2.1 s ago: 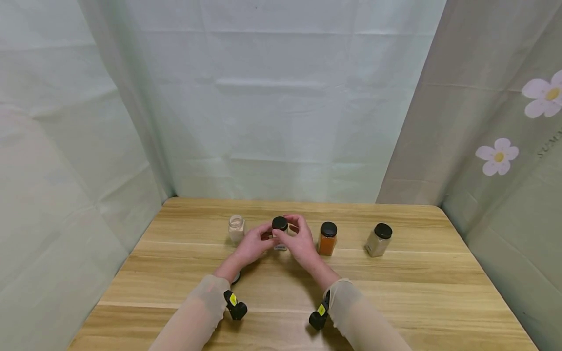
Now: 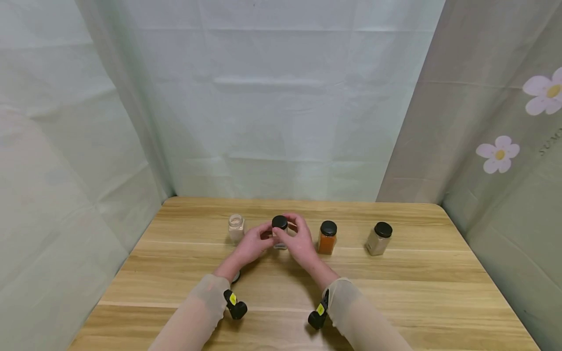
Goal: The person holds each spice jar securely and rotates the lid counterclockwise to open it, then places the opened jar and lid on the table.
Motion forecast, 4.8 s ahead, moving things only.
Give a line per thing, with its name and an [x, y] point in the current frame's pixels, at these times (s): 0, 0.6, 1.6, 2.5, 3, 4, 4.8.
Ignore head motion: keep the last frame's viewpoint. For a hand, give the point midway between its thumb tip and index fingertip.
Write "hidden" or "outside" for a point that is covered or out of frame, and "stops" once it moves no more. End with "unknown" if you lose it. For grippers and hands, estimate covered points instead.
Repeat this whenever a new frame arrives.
black lid of the white spice jar: [280, 222] [280, 222] [280, 218] [290, 221] [293, 232] [284, 268] [279, 270]
right hand: [269, 222] [268, 222] [269, 217] [277, 221] [280, 234] [271, 270] [265, 273]

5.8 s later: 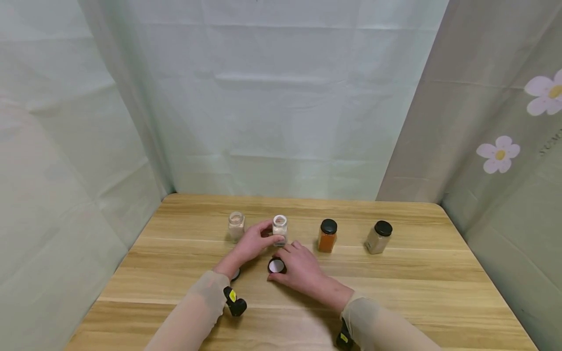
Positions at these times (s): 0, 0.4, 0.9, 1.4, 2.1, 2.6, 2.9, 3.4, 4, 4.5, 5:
left hand: [272, 230] [272, 231] [271, 228] [269, 207] [313, 227] [319, 232] stops
right hand: [262, 269] [271, 263] [295, 252] [325, 234] [327, 220] [318, 224] stops

